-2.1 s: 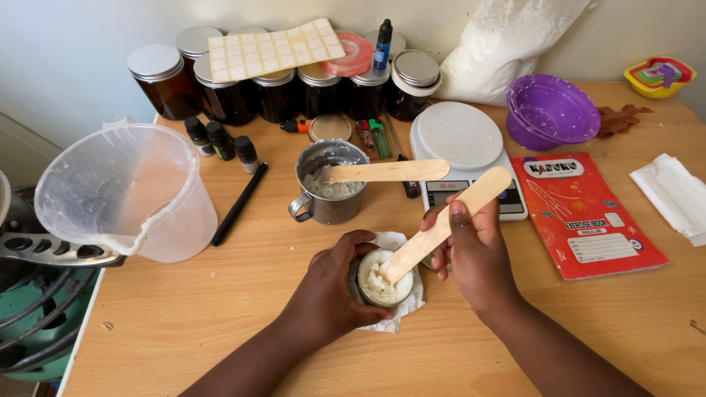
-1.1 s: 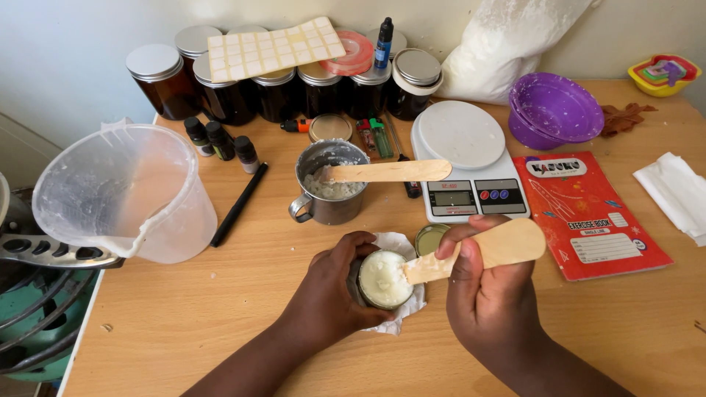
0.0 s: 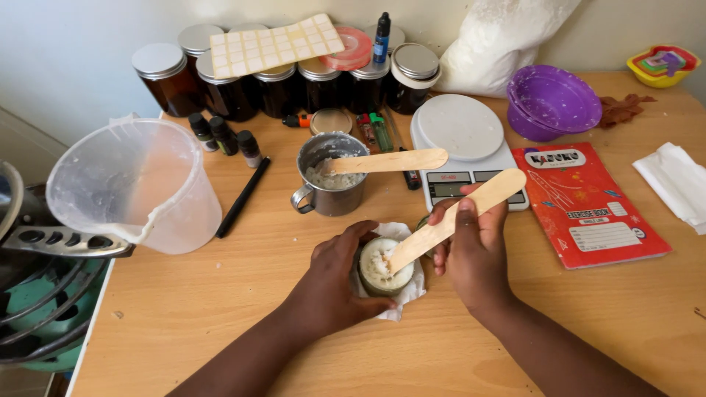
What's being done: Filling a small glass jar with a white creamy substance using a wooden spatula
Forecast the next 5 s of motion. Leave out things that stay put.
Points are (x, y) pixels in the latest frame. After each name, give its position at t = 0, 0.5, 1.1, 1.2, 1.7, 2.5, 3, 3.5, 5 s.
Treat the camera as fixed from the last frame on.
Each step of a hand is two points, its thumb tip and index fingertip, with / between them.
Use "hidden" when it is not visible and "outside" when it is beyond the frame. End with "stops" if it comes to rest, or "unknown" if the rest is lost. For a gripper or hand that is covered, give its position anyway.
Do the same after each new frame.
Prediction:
wooden spatula: (453, 223) (453, 214) (472, 216) (479, 221) (460, 249) (447, 217) (455, 221) (485, 234) (468, 234)
crumpled white tissue: (399, 282) (396, 283) (390, 283) (389, 282) (390, 284) (390, 284) (390, 284) (389, 283) (371, 274)
left hand: (396, 315)/(377, 225) (387, 306)/(374, 212) (389, 305)/(366, 212) (389, 306)/(365, 212) (390, 308)/(372, 223) (390, 309)/(373, 223) (391, 311)/(375, 222) (389, 306)/(375, 221) (389, 308)/(377, 227)
right hand: (465, 202)/(463, 196) (477, 192)/(458, 185) (487, 203)/(517, 175) (489, 213)/(523, 186) (464, 244)/(487, 237) (462, 197)/(474, 187) (475, 199)/(487, 189) (491, 223)/(526, 216) (474, 226)/(494, 210)

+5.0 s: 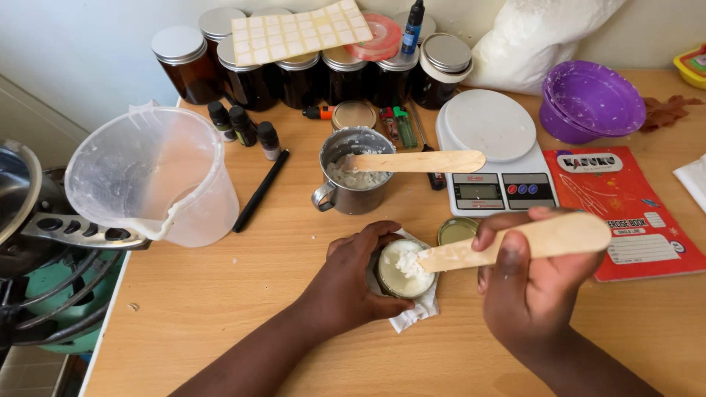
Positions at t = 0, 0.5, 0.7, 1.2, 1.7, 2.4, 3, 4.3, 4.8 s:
wooden spatula: (505, 246) (507, 269) (494, 258) (482, 221) (493, 222) (400, 179) (310, 103) (299, 106) (314, 108)
wooden spatula: (416, 162) (416, 162) (416, 162) (416, 162) (416, 162) (416, 162) (416, 162) (429, 162) (437, 161)
left hand: (410, 314)/(400, 230) (410, 314)/(398, 229) (411, 313)/(398, 229) (412, 313)/(399, 228) (416, 323)/(393, 218) (351, 208)/(334, 191) (323, 59)/(342, 61) (281, 57)/(322, 103) (308, 55)/(333, 108)
right hand: (512, 237)/(537, 223) (510, 261)/(539, 260) (496, 252)/(520, 248) (498, 199)/(506, 191) (515, 198)/(526, 191) (412, 193)/(406, 177) (455, 130)/(495, 99) (452, 147)/(451, 162) (458, 143)/(455, 155)

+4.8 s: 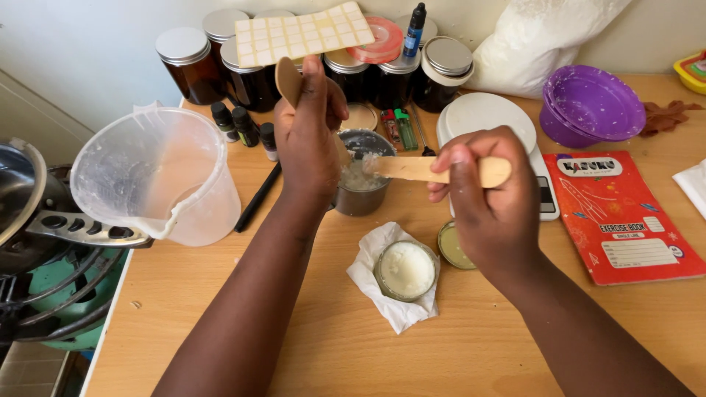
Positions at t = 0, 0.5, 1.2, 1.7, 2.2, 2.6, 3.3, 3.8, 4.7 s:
wooden spatula: (316, 116) (320, 115) (322, 120) (306, 110) (420, 149) (560, 184) (497, 219) (505, 255) (528, 241)
wooden spatula: (437, 170) (429, 177) (437, 178) (423, 162) (418, 166) (413, 170) stops
crumpled white tissue: (394, 280) (394, 280) (394, 280) (394, 280) (394, 280) (394, 280) (414, 294) (414, 294) (419, 292)
left hand: (310, 64)/(334, 115) (321, 65)/(341, 117) (319, 69)/(338, 117) (292, 54)/(323, 110) (461, 173)/(507, 59) (450, 257)/(433, 184) (423, 318)/(398, 228) (420, 320)/(400, 231) (416, 320)/(407, 232)
right hand: (458, 152)/(455, 163) (449, 165)/(447, 176) (465, 163)/(463, 175) (436, 156)/(444, 149) (447, 188)/(462, 134) (554, 177)/(599, 151) (536, 195)/(533, 178) (540, 248)/(558, 225) (576, 228)/(583, 216)

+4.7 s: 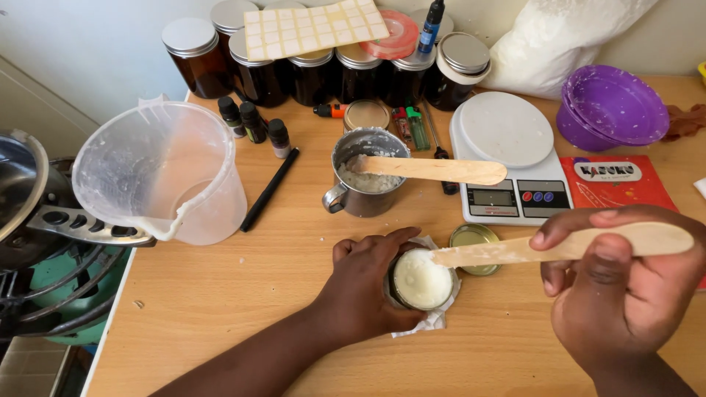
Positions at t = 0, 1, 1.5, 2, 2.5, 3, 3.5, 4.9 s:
wooden spatula: (552, 247) (556, 250) (530, 252) (495, 224) (517, 250) (538, 257) (558, 256) (533, 246)
crumpled white tissue: (431, 294) (431, 279) (431, 285) (431, 287) (432, 285) (435, 285) stops
right hand: (606, 235)/(612, 222) (607, 245)/(617, 230) (573, 254)/(583, 242) (540, 195)/(533, 191) (528, 240)/(563, 219) (554, 254)/(577, 234) (579, 258)/(617, 241) (554, 249)/(572, 235)

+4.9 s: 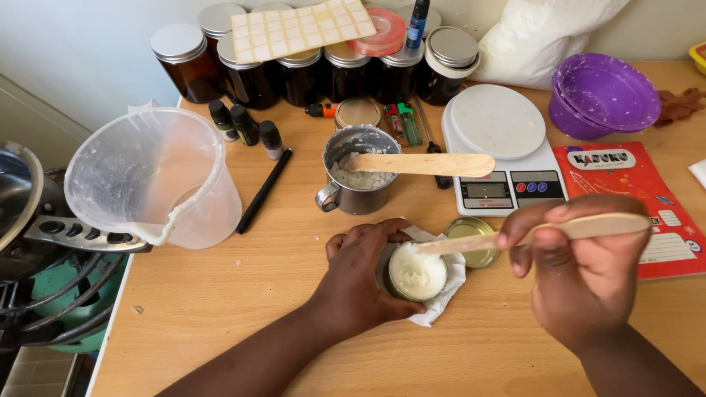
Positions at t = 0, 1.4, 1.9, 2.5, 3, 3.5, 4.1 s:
wooden spatula: (523, 236) (531, 235) (501, 226) (513, 226) (525, 273) (507, 292) (526, 265)
left hand: (421, 319)/(409, 226) (422, 319)/(409, 227) (422, 319)/(409, 229) (422, 317)/(415, 225) (423, 316)/(418, 227) (422, 317)/(408, 216) (439, 336)/(429, 245)
right hand: (543, 238)/(561, 223) (542, 227)/(560, 214) (514, 210)/(529, 198) (534, 209)/(547, 194) (530, 273)/(550, 264) (527, 305)/(534, 291) (533, 268)/(551, 256)

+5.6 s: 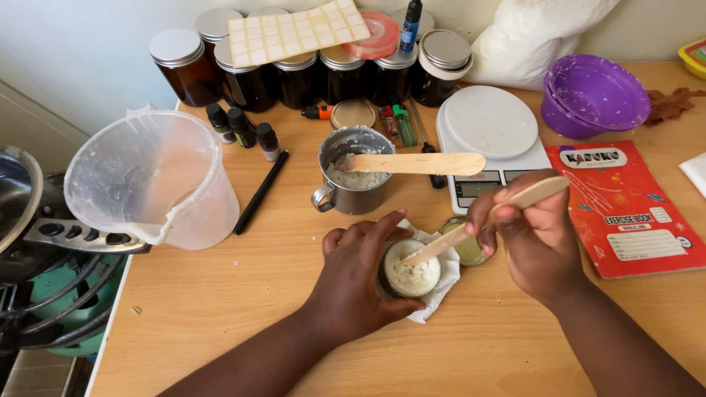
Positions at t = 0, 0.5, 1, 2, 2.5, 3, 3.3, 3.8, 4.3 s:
wooden spatula: (483, 223) (520, 234) (508, 240) (508, 249) (508, 249) (489, 224) (475, 272) (522, 246) (507, 239)
crumpled white tissue: (429, 277) (429, 279) (429, 278) (425, 293) stops
left hand: (422, 314)/(404, 216) (409, 314)/(396, 206) (416, 311)/(390, 210) (399, 311)/(397, 212) (415, 314)/(390, 214) (414, 315)/(392, 219) (415, 312)/(395, 221) (409, 312)/(403, 218) (412, 314)/(396, 222)
right hand: (501, 219)/(508, 204) (534, 233)/(545, 220) (520, 238)/(529, 231) (520, 250)/(523, 238) (519, 250)/(523, 238) (500, 217)/(509, 207) (484, 275)/(476, 267) (533, 250)/(538, 239) (520, 240)/(523, 231)

